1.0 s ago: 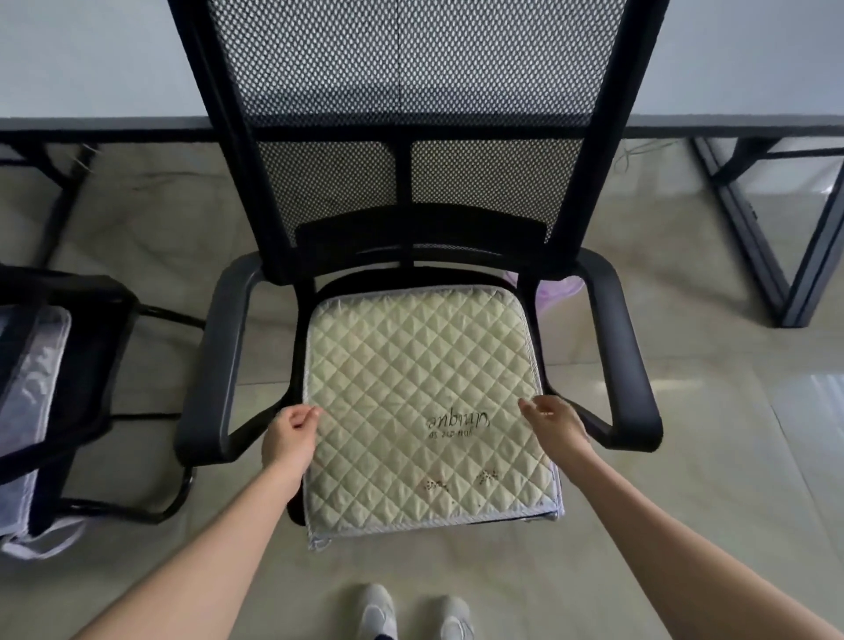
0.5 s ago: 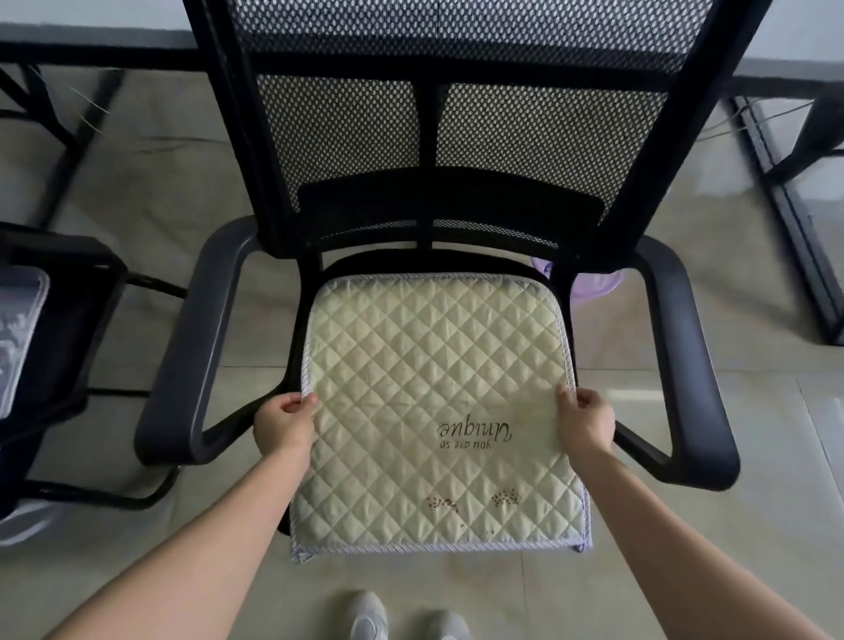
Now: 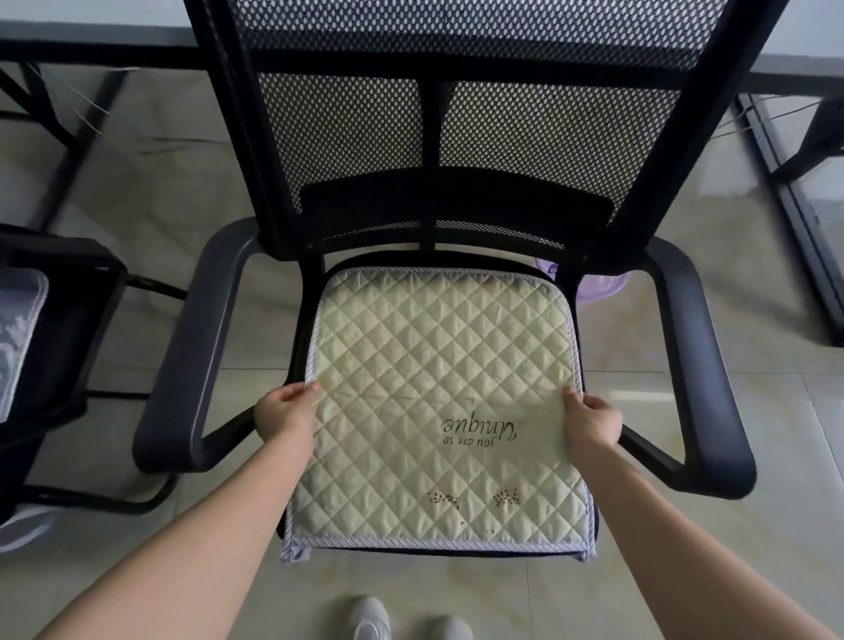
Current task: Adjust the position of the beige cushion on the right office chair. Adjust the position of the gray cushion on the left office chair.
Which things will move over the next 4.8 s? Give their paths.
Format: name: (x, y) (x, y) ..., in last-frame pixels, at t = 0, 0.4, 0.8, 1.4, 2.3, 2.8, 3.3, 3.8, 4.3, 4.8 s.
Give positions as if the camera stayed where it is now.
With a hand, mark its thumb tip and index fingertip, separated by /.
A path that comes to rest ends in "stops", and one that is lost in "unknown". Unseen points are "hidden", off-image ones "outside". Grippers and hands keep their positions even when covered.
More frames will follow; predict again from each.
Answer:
beige quilted cushion: (443, 402) (444, 402) (451, 372) stops
gray quilted cushion: (16, 337) (16, 337) (16, 337) (16, 337) (16, 337) (16, 337) (16, 337) (16, 337) (16, 337) outside
left hand: (318, 382)/(313, 385) (319, 380)/(305, 381) (319, 357)/(302, 350) (103, 368)/(121, 372) unknown
right hand: (569, 384)/(562, 400) (570, 381)/(571, 396) (584, 361)/(578, 378) (523, 318)/(518, 347) outside outside outside outside outside outside/(1, 364)

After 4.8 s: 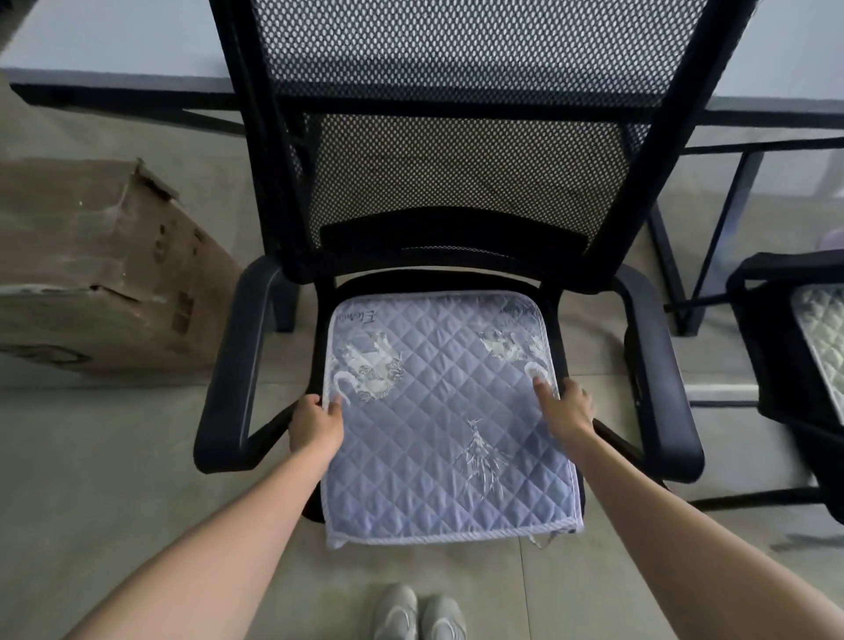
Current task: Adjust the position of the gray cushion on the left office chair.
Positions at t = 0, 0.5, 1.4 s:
left hand: (337, 393)/(317, 398) (336, 381)/(326, 386) (341, 364)/(319, 362)
right hand: (536, 377)/(564, 381) (545, 380)/(547, 396) (558, 369)/(554, 383)

